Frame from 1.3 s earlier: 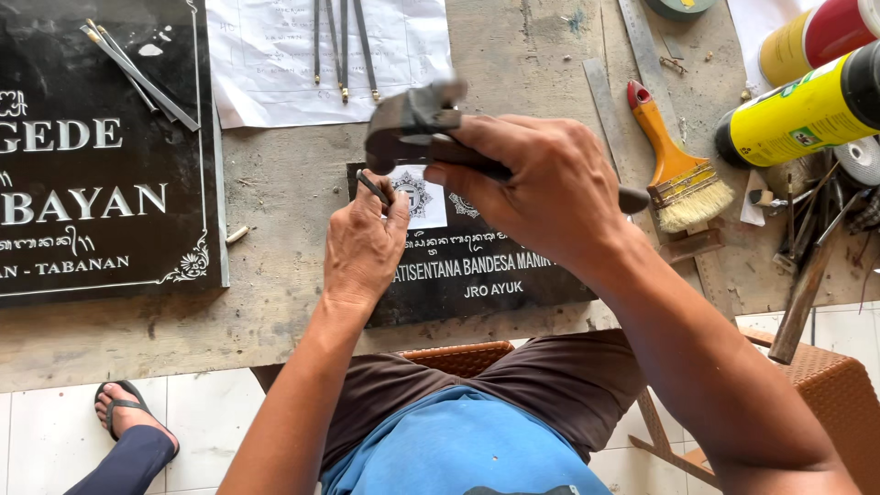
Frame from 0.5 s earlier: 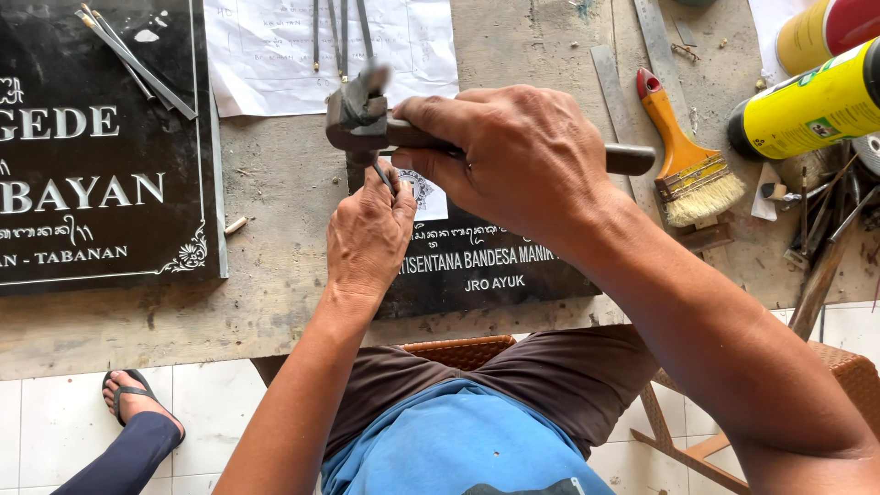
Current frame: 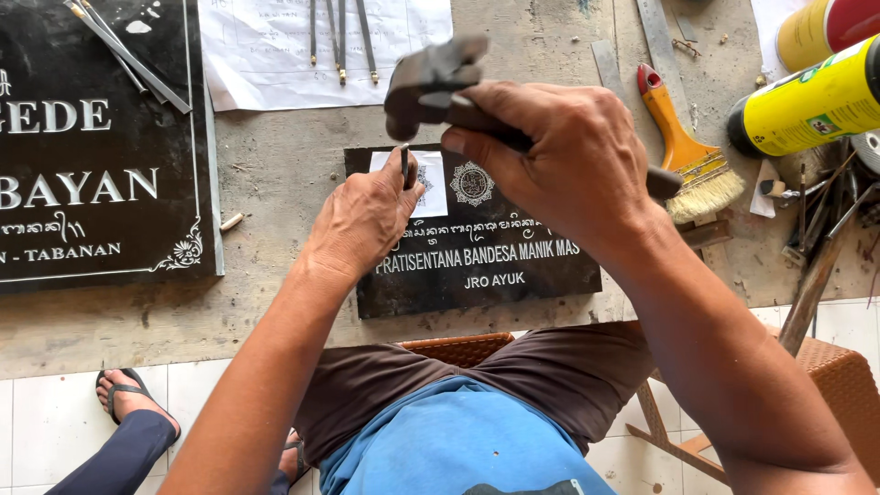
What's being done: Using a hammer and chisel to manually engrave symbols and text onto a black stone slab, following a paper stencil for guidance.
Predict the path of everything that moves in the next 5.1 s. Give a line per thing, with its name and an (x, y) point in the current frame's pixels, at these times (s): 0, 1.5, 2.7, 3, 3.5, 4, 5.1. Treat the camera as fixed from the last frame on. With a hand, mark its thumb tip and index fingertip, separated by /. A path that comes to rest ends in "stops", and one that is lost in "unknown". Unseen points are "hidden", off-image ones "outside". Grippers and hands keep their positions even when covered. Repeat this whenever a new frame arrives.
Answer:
claw hammer with dark handle: (488, 120) (578, 146) (525, 136) (549, 159) (565, 141) (566, 134) (563, 167)
thin steel chisel: (407, 170) (440, 163) (396, 151) (416, 160) (448, 164) (453, 159) (460, 173)
left hand: (423, 190)/(405, 159) (443, 188)/(433, 178) (415, 174)/(400, 152) (428, 182)/(415, 155) (446, 193)/(439, 165) (444, 191)/(440, 170) (433, 189)/(447, 182)
right hand: (450, 138)/(463, 94) (559, 160)/(574, 145) (481, 153)/(495, 117) (514, 172)/(529, 138) (530, 157)/(548, 124) (537, 145)/(553, 117) (540, 173)/(562, 144)

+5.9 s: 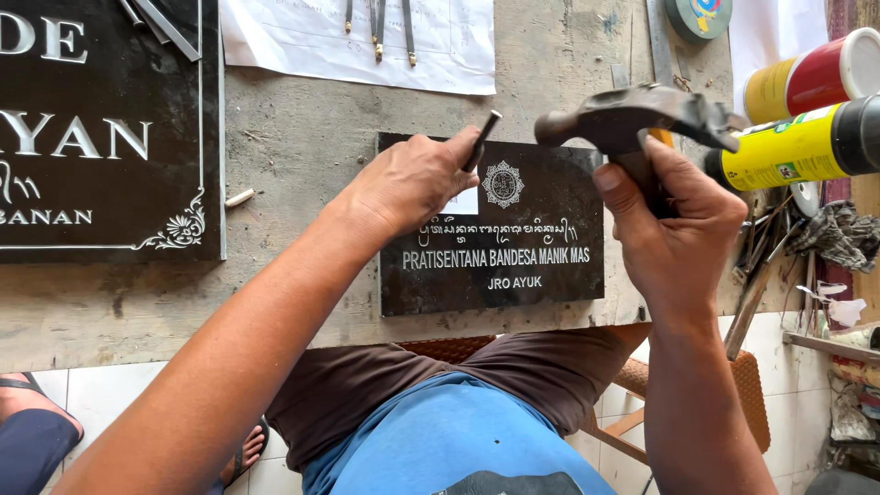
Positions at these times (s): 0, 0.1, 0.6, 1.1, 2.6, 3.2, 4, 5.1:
claw hammer with dark handle: (635, 158) (632, 160) (630, 147) (594, 153) (605, 138) (585, 126) (631, 151) (643, 186)
thin steel chisel: (476, 151) (477, 154) (479, 163) (467, 176) (464, 154) (465, 159) (492, 161) (498, 164)
left hand: (475, 185)/(469, 156) (475, 186)/(476, 149) (478, 190)/(474, 159) (466, 192)/(471, 151) (464, 185)/(466, 146) (466, 188)/(454, 163) (474, 184)/(468, 172) (472, 181)/(473, 177)
right hand: (599, 172)/(625, 141) (601, 171)/(629, 141) (592, 157)/(623, 119) (547, 164)/(569, 142) (562, 150)/(587, 110) (555, 137)/(581, 86) (594, 155)/(617, 124) (610, 185)/(623, 170)

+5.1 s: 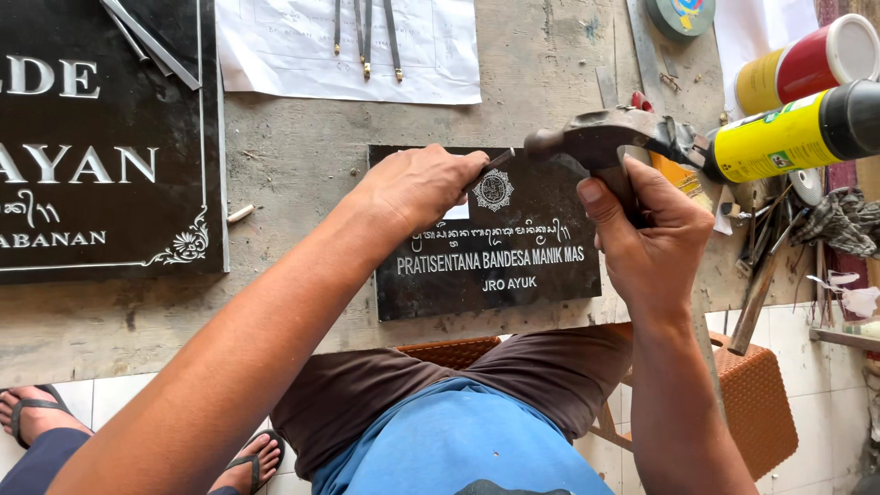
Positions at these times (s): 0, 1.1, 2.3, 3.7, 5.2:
claw hammer with dark handle: (619, 182) (578, 142) (602, 142) (548, 162) (544, 142)
thin steel chisel: (483, 169) (458, 171) (461, 164) (421, 172) (436, 175)
left hand: (459, 187)/(460, 183) (453, 195)/(452, 166) (454, 195)/(457, 166) (437, 185)/(430, 163) (446, 195)/(437, 172)
right hand: (586, 183)/(599, 167) (539, 151)/(557, 118) (564, 147)/(583, 118) (513, 181)/(526, 157) (512, 151)/(531, 131)

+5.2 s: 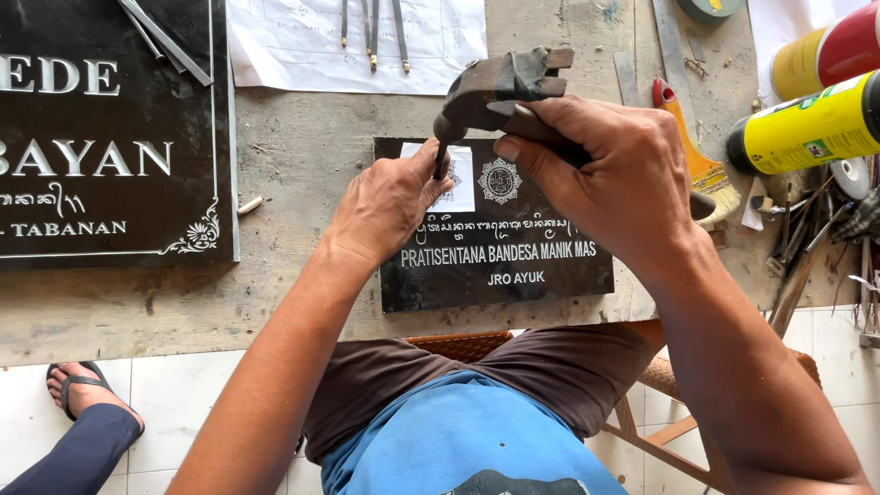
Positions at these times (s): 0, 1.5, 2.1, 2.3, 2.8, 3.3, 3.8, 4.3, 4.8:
claw hammer with dark handle: (540, 129) (520, 142) (563, 134) (557, 121) (506, 137) (496, 164) (563, 205) (559, 200) (609, 160)
thin steel chisel: (440, 165) (426, 174) (428, 157) (427, 162) (418, 171) (413, 195) (376, 176) (408, 182) (407, 180)
left hand: (450, 186)/(441, 163) (445, 184)/(428, 159) (446, 175)/(433, 157) (445, 177)/(429, 163) (440, 181)/(424, 171) (430, 187)/(409, 168) (404, 166)/(386, 171) (436, 176)/(423, 184) (433, 174)/(422, 180)
right hand: (507, 139)/(528, 117) (479, 162)/(497, 122) (522, 156)/(543, 139) (522, 140)/(541, 120) (467, 160)/(480, 115) (456, 189)/(462, 137) (548, 187)/(543, 183) (542, 190)/(535, 185) (574, 169)/(578, 155)

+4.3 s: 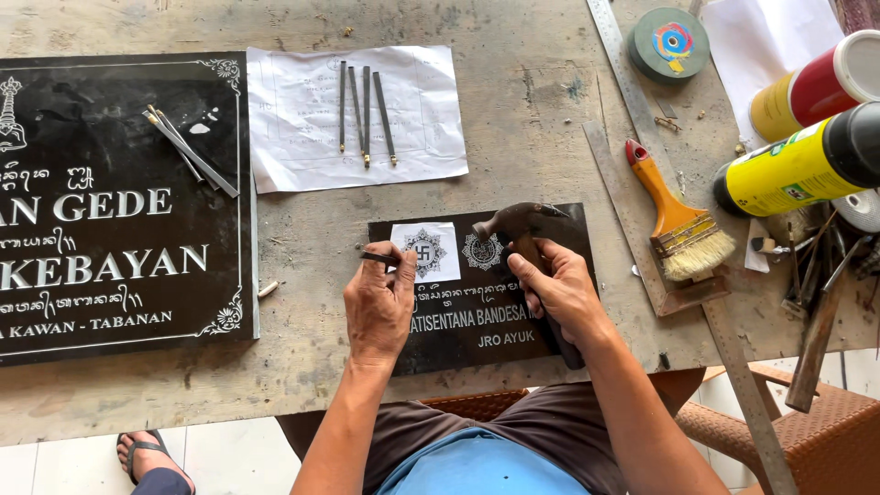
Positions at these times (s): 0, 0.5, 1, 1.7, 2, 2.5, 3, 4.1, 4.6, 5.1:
claw hammer with dark handle: (532, 261) (527, 239) (468, 251) (427, 245) (421, 243) (425, 228) (450, 204) (552, 259) (546, 255) (555, 244)
thin steel chisel: (386, 260) (384, 259) (373, 259) (392, 279) (387, 277) (392, 253) (403, 239) (230, 231) (251, 247) (440, 244)
left hand: (410, 252)/(400, 260) (407, 252)/(398, 258) (406, 259)/(387, 246) (400, 268)/(393, 259) (400, 262)/(387, 249) (411, 253)/(395, 236) (421, 250)/(409, 239) (263, 219)/(255, 217) (278, 229)/(266, 231) (440, 263)/(433, 253)
right hand: (513, 254)/(510, 249) (498, 250)/(499, 238) (435, 278)/(460, 253) (387, 267)/(389, 228) (386, 266)/(386, 227) (386, 246)/(389, 206) (417, 215)/(427, 188) (529, 243)/(529, 249) (527, 243)/(525, 246) (539, 255)/(543, 234)

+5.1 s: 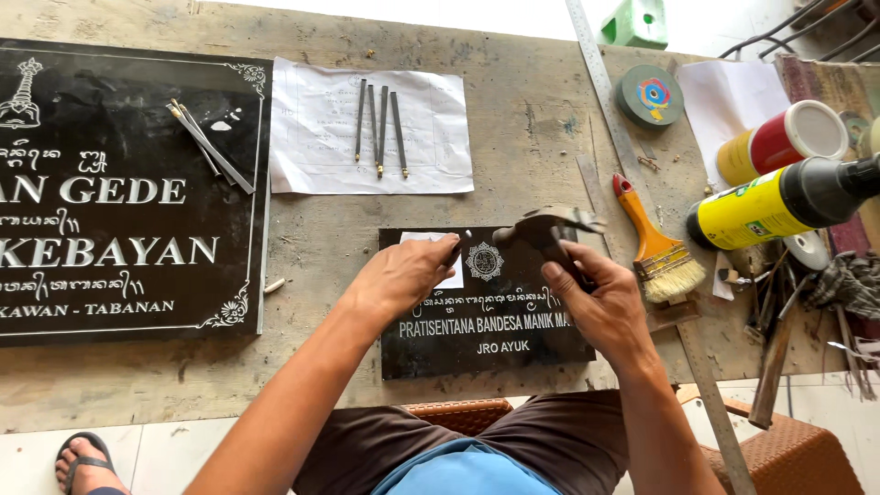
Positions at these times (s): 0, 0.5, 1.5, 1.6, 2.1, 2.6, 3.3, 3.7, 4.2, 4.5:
claw hammer with dark handle: (561, 257) (569, 233) (497, 238) (488, 244) (499, 255) (542, 252) (547, 246) (554, 242) (554, 236) (527, 220)
thin steel chisel: (452, 252) (463, 244) (433, 253) (433, 259) (406, 258) (380, 230) (442, 246) (436, 241) (452, 239) (446, 247)
left hand: (452, 269)/(445, 260) (452, 270)/(451, 258) (441, 264)/(437, 258) (439, 265)/(434, 265) (418, 255)/(416, 263) (405, 236)/(392, 238) (444, 261)/(437, 255) stops
right hand: (547, 266)/(550, 248) (549, 242)/(561, 227) (472, 245)/(480, 229) (469, 250)/(474, 233) (485, 266)/(482, 247) (524, 273)/(526, 255) (544, 260)/(538, 244) (539, 252)/(542, 236) (535, 246)/(542, 232) (514, 229)/(523, 208)

